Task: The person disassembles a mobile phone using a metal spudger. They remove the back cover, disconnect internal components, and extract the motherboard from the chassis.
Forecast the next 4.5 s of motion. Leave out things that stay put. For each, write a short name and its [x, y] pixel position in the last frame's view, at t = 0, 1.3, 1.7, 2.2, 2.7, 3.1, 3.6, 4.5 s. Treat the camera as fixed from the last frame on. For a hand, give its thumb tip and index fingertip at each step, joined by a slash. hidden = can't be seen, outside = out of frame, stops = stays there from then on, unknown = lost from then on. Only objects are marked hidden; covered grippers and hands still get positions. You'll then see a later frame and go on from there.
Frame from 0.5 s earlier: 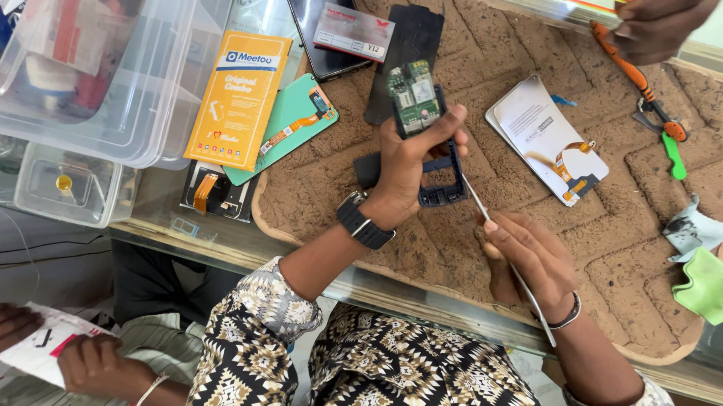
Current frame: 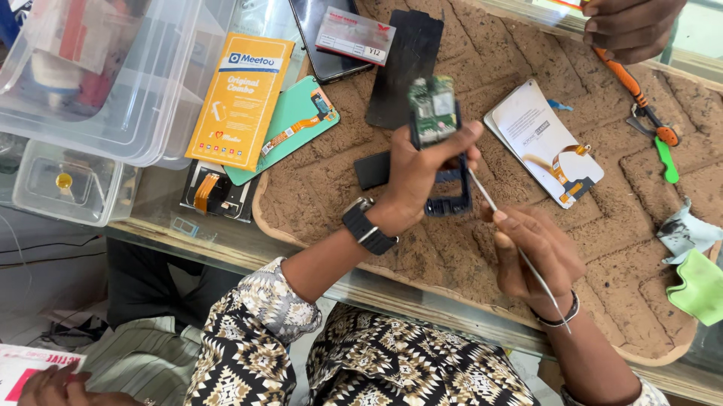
dark blue phone chassis with green motherboard: [439, 144] [435, 139] [432, 136] [433, 127] [435, 129] [432, 129] [411, 125] [401, 110]
metal spudger: [520, 248] [529, 264] [521, 263] [540, 252] [538, 247] [509, 258] [480, 261] [472, 254]
left hand: [472, 128]/[471, 130] [473, 127]/[467, 127] [466, 117]/[461, 118] [443, 98]/[459, 111] [395, 85]/[458, 99] [397, 88]/[455, 107] [361, 95]/[423, 99] [348, 81]/[416, 83]
right hand: [497, 228]/[498, 222] [505, 232]/[505, 229] [492, 229]/[490, 230] [519, 236]/[506, 226] [518, 231]/[506, 220] [478, 239]/[475, 228] [463, 227]/[467, 225] [459, 233]/[463, 230]

